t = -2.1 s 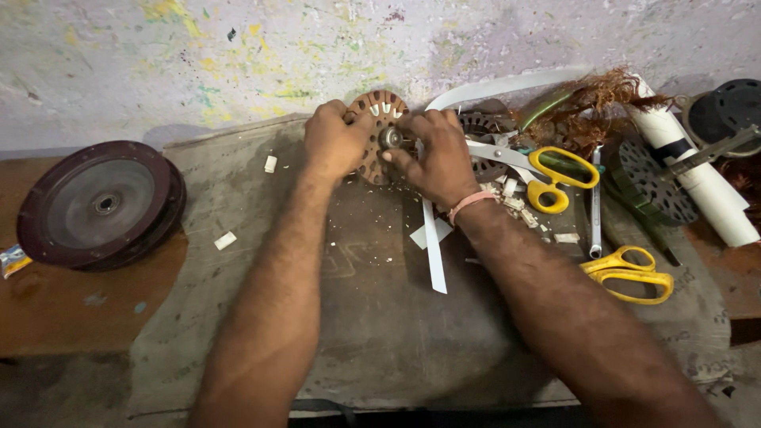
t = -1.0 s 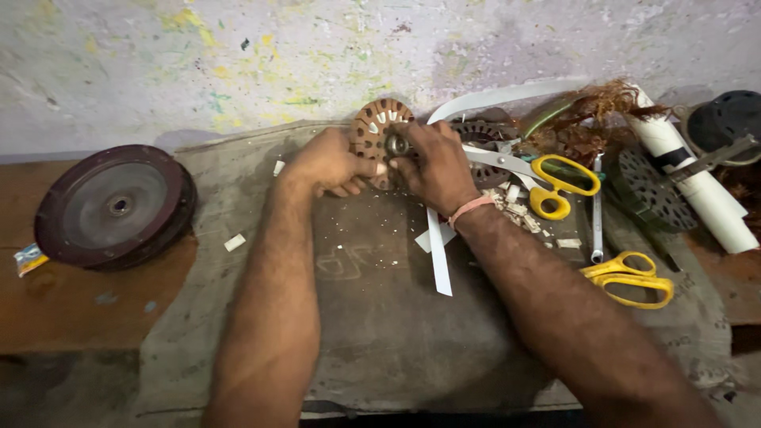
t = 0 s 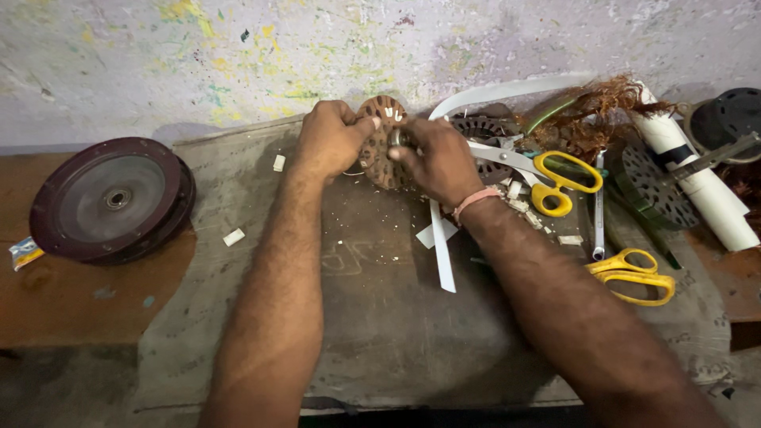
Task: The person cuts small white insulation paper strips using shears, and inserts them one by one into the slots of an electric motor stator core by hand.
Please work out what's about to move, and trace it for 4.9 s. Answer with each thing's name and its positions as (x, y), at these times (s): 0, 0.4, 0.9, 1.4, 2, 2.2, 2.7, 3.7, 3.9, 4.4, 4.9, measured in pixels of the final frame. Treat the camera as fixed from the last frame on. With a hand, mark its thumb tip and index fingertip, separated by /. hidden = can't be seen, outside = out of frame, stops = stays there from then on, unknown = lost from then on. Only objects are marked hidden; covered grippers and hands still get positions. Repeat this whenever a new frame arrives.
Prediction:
long white insulation paper strip: (440, 109) (440, 109) (440, 109) (456, 117) (458, 127) stops
small white insulation paper piece: (448, 228) (448, 228) (448, 228) (448, 228) (448, 228) (452, 234) (445, 225) (473, 280) (473, 278) (481, 283) (478, 286)
left hand: (373, 124)/(356, 137) (375, 125)/(357, 136) (381, 107)/(358, 111) (464, 257)/(438, 227) (427, 256)/(421, 243) (455, 261)/(443, 249) (455, 244)/(432, 228) (478, 281)/(473, 271) (470, 282)/(471, 275) (475, 285)/(477, 232) (472, 284)/(473, 232)
right hand: (395, 150)/(400, 135) (398, 148)/(405, 139) (540, 151)/(549, 145) (555, 195)/(549, 178) (548, 196)/(553, 186) (550, 197)/(555, 187) (550, 198)/(553, 185) (530, 222)/(542, 213) (517, 293)/(513, 264) (495, 293)/(490, 274) (492, 295)/(487, 279)

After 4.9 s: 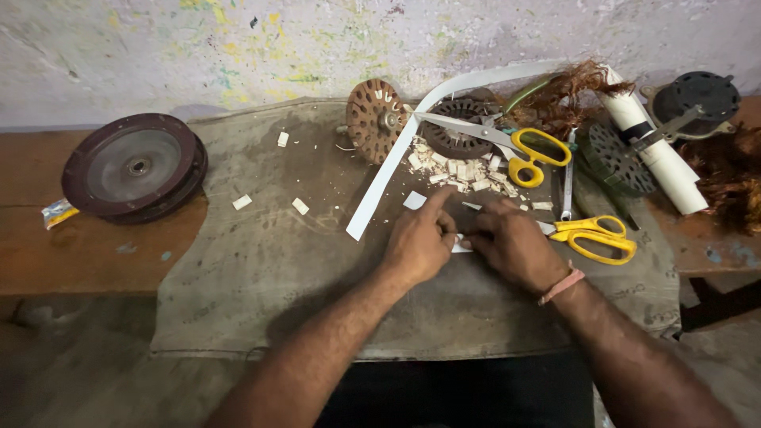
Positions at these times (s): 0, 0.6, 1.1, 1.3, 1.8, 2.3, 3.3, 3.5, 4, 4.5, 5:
smaller yellow-handled scissors: (551, 229) (551, 229) (551, 229) (551, 229) (551, 229) (565, 235) (560, 263) (561, 259) (555, 244) (555, 255) (551, 242)
left hand: (452, 235)/(453, 187) (452, 235)/(453, 215) (452, 235)/(457, 217) (450, 236)/(456, 217) (442, 242)/(455, 232) (458, 254)/(454, 234) (458, 232)/(452, 204) (457, 246)/(457, 200) (455, 247)/(450, 197) (457, 253)/(449, 201) (465, 259)/(425, 195)
right hand: (470, 245)/(466, 231) (471, 244)/(465, 234) (470, 245)/(468, 238) (474, 246)/(473, 241) (495, 260)/(477, 245) (507, 235)/(489, 208) (479, 236)/(484, 227) (476, 236)/(482, 225) (473, 235)/(469, 218) (476, 235)/(476, 226) (478, 236)/(472, 220)

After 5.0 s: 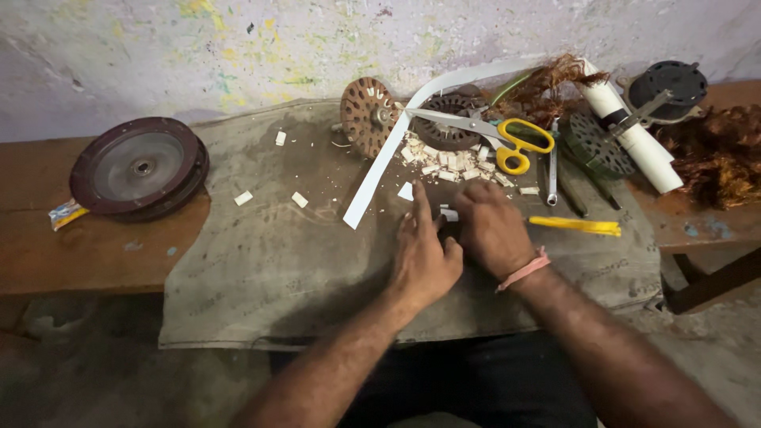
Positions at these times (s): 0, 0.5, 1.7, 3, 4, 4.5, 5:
large yellow-handled shears: (491, 131) (491, 131) (491, 131) (444, 105) (419, 123) stops
smaller yellow-handled scissors: (528, 220) (527, 218) (525, 214) (489, 186) stops
small white insulation paper piece: (449, 215) (450, 213) (445, 211) (395, 43) (384, 47) stops
left hand: (452, 243)/(412, 184) (429, 221)/(445, 168) (444, 212)/(441, 184) (397, 45)/(394, 28) (387, 51)/(382, 40) stops
right hand: (463, 221)/(457, 207) (470, 223)/(449, 208) (475, 241)/(456, 228) (445, 149)/(442, 111) (426, 171)/(419, 132) stops

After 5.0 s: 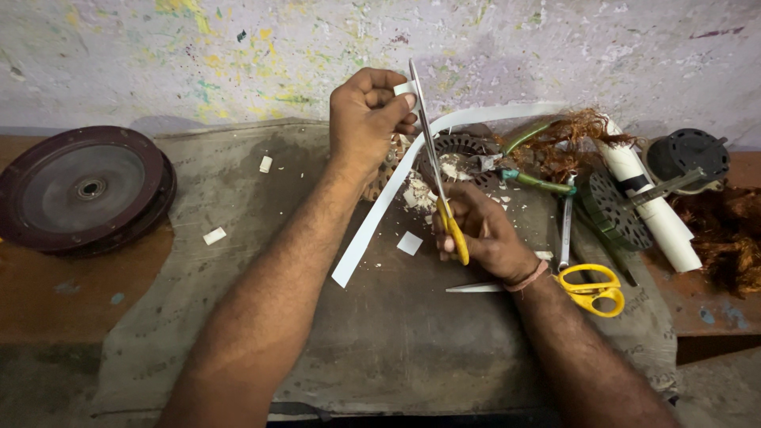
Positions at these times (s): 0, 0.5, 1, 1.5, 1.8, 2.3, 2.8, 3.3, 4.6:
large yellow-handled shears: (439, 184) (439, 184) (442, 185) (461, 178) (502, 161) (528, 158) (508, 192) stops
smaller yellow-handled scissors: (523, 285) (523, 285) (523, 285) (523, 285) (523, 285) (523, 285) (523, 285) (545, 278) (552, 270)
small white insulation paper piece: (404, 92) (403, 92) (404, 93) (402, 101) (421, 117) (448, 163) (466, 203) (466, 253) (461, 287)
left hand: (409, 98)/(404, 84) (408, 98)/(403, 86) (409, 99)/(404, 86) (408, 102)/(409, 77) (417, 111)/(415, 99) (441, 158)/(445, 151) (453, 192)/(465, 188) (456, 248)/(463, 244) (452, 281)/(451, 280)
right hand: (441, 242)/(436, 194) (441, 241)/(435, 192) (443, 242)/(438, 197) (453, 218)/(462, 175) (505, 190)/(510, 170) (546, 177)/(543, 169) (490, 235)/(497, 227) (524, 278)/(527, 261) (472, 289)/(469, 277)

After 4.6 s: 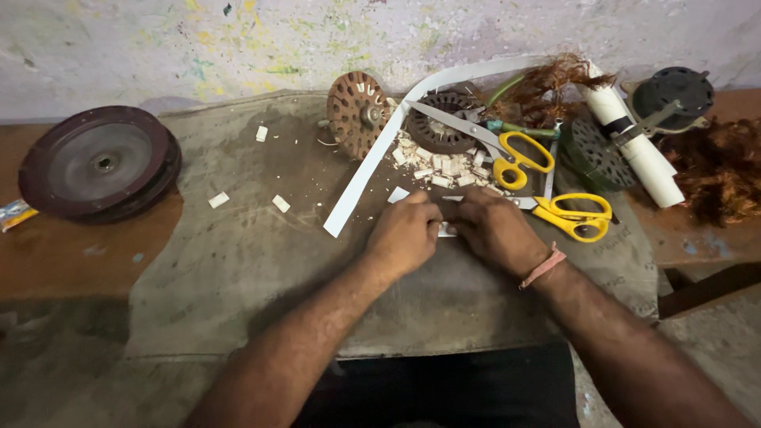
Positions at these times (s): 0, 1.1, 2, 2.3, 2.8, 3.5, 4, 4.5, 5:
smaller yellow-handled scissors: (530, 203) (530, 203) (535, 211) (551, 215) (535, 236) (535, 236) (545, 237) (536, 242) (531, 237)
left hand: (437, 224)/(437, 224) (436, 230)/(435, 230) (440, 245)/(440, 238) (448, 241)/(438, 237) (454, 239)/(441, 233) (453, 242)/(442, 236) (456, 243)/(443, 237) (464, 264)/(445, 239) (425, 237)/(450, 196)
right hand: (457, 231)/(453, 219) (462, 237)/(455, 231) (494, 215)/(479, 199) (500, 205)/(494, 184) (483, 216)/(471, 201) (464, 225)/(465, 211) (474, 218)/(466, 201) (473, 246)/(462, 225) (480, 252)/(455, 221)

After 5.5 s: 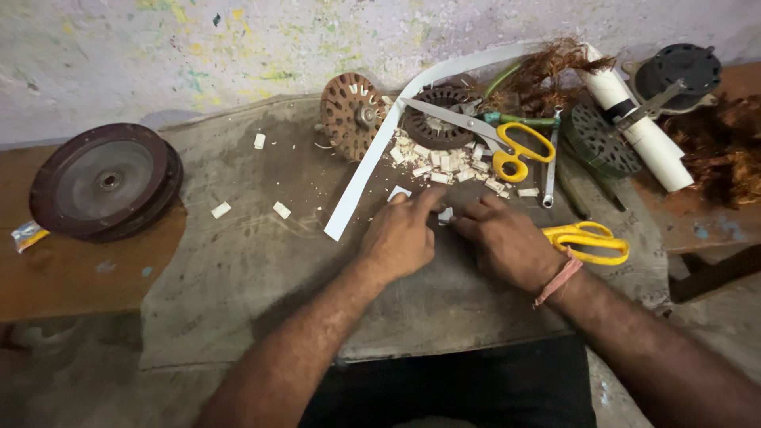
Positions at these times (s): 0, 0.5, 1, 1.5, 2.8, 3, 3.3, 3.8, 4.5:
smaller yellow-handled scissors: (536, 233) (540, 225) (526, 220) stops
small white insulation paper piece: (446, 215) (445, 220) (432, 158) (382, 55) (372, 94) (367, 83) (355, 68) (357, 82) (358, 93)
left hand: (424, 233)/(438, 188) (442, 221)/(440, 192) (421, 150)/(422, 127) (361, 52)/(355, 24) (365, 91)/(362, 86) (359, 83)/(354, 83) (348, 76)/(344, 77) (349, 82)/(348, 82) (321, 63)/(342, 61)
right hand: (479, 246)/(453, 227) (494, 258)/(461, 235) (440, 141)/(437, 153) (389, 54)/(388, 38) (384, 89)/(392, 89) (371, 91)/(374, 76) (357, 91)/(351, 62) (359, 93)/(353, 73) (358, 104)/(363, 88)

